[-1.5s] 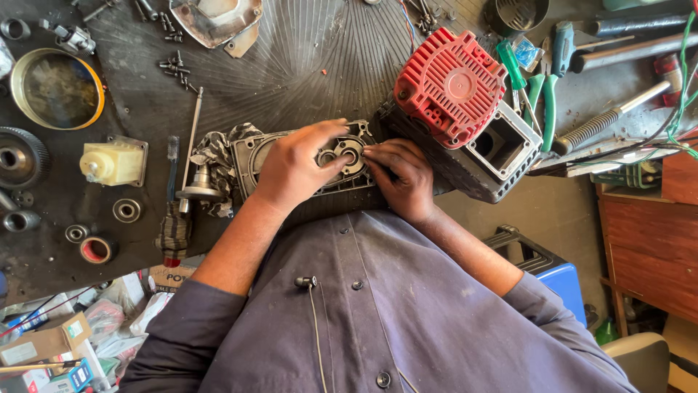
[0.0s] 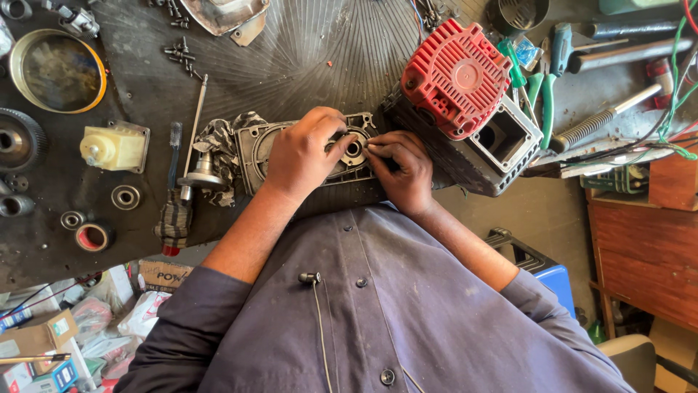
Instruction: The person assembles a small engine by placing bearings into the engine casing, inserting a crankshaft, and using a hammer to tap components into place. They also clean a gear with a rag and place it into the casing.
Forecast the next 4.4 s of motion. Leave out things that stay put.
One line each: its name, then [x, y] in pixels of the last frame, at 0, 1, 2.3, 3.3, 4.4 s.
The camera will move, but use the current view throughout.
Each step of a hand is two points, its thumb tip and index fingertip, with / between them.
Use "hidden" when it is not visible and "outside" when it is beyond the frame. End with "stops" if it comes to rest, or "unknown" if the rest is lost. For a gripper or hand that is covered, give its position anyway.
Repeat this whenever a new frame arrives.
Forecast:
right hand: [367, 154]/[374, 150] [366, 154]/[374, 134] [363, 149]/[378, 148] [360, 153]/[372, 142] [358, 152]/[370, 146]

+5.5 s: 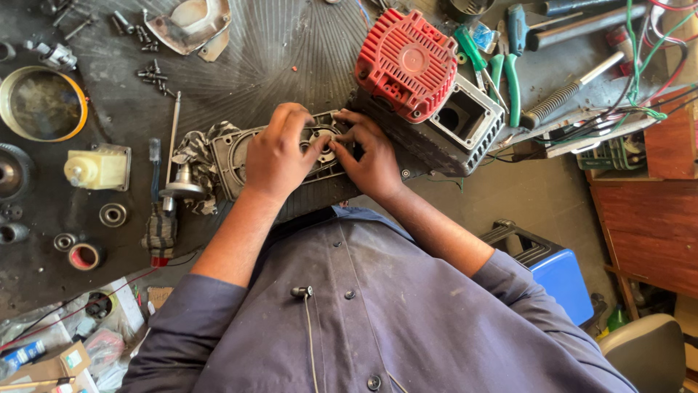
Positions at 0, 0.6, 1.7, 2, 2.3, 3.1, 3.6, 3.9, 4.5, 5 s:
left hand: [323, 140]/[306, 122] [322, 139]/[307, 120] [320, 141]/[317, 129] [319, 143]/[318, 129] [319, 141]/[320, 131] [322, 140]/[306, 123] [317, 133]/[311, 126] [276, 124]/[278, 95] [317, 170]/[314, 157] [316, 168]/[314, 162]
right hand: [333, 147]/[341, 141] [336, 145]/[347, 143] [335, 144]/[345, 143] [335, 146]/[345, 143] [334, 147]/[342, 139] [335, 145]/[342, 141] [338, 149]/[334, 138] [339, 148]/[335, 139] [335, 157]/[332, 137] [333, 162]/[334, 122]

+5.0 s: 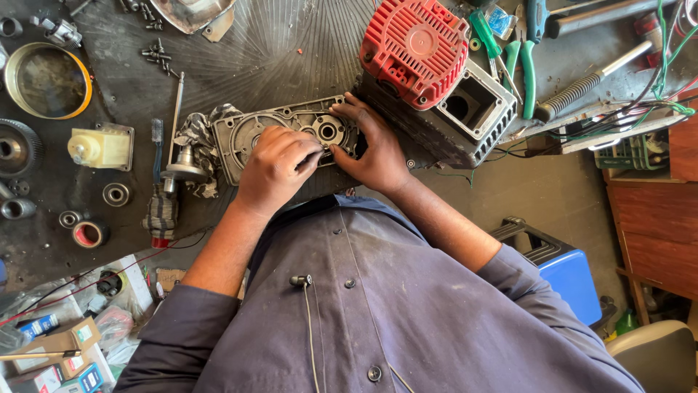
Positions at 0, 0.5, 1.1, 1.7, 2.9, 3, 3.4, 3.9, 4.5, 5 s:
left hand: [318, 155]/[316, 148] [321, 156]/[319, 148] [326, 147]/[318, 140] [330, 154]/[320, 147] [280, 126]/[280, 102] [281, 129]/[284, 110] [287, 126]/[290, 110] [291, 125]/[296, 113] [289, 126]/[292, 113] [286, 131]/[290, 117]
right hand: [336, 149]/[338, 107] [338, 150]/[342, 105] [325, 171]/[336, 105] [327, 169]/[336, 105] [330, 154]/[334, 132] [328, 152]/[343, 134] [326, 145]/[338, 142] [324, 139]/[342, 139] [320, 140]/[338, 139] [318, 142]/[337, 137]

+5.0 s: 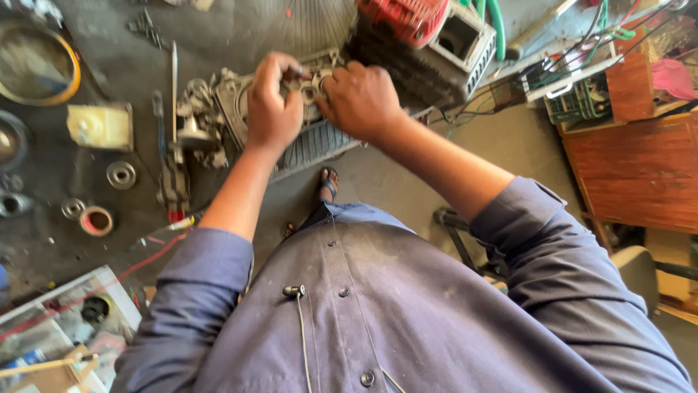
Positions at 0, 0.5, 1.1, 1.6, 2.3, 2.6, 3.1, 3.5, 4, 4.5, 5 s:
right hand: [318, 101]/[336, 93] [326, 114]/[331, 95] [328, 115]/[330, 98] [318, 106]/[331, 96] [332, 110]/[333, 97] [331, 112]/[332, 98] [329, 107]/[333, 98] [329, 106]/[335, 97] [324, 107]/[337, 95] [331, 114]/[335, 99] [321, 106]/[337, 98]

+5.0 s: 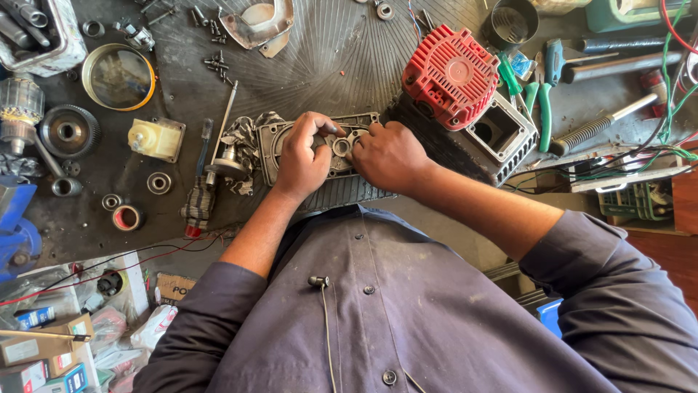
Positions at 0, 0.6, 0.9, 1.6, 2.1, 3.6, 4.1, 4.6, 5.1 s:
left hand: [318, 144]/[329, 130] [316, 144]/[327, 128] [316, 143]/[327, 127] [317, 143]/[328, 127] [317, 143]/[328, 128] [359, 154]/[363, 120] [354, 147]/[351, 108] [343, 140]/[346, 106] [355, 123]/[363, 114]
right hand: [351, 160]/[368, 156] [356, 164]/[361, 152] [358, 167]/[360, 152] [360, 172]/[358, 152] [350, 160]/[356, 147] [531, 32]/[522, 33] unknown

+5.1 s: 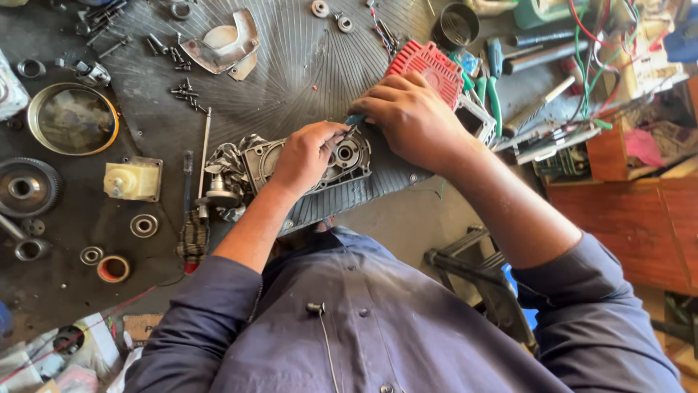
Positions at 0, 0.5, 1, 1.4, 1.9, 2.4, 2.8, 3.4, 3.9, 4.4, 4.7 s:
blue-handled screwdriver: [356, 119] [349, 128] [342, 114] [369, 127] hidden hidden hidden hidden [385, 149] [387, 160] hidden
left hand: [338, 136]/[345, 126] [344, 139]/[343, 127] [346, 141]/[343, 135] [359, 174]/[343, 125] [340, 194]/[327, 128] [339, 191]/[325, 136] [338, 191]/[325, 141] [339, 192]/[332, 138] [340, 193]/[336, 126] stops
right hand: [373, 122]/[355, 107] [361, 138]/[341, 127] [345, 128]/[341, 102] [364, 117]/[332, 123] [369, 141]/[339, 132] [349, 142]/[354, 133] [326, 129]/[353, 132] [330, 130]/[348, 126] [374, 154]/[386, 142] [378, 166]/[393, 152] [375, 160]/[377, 150]

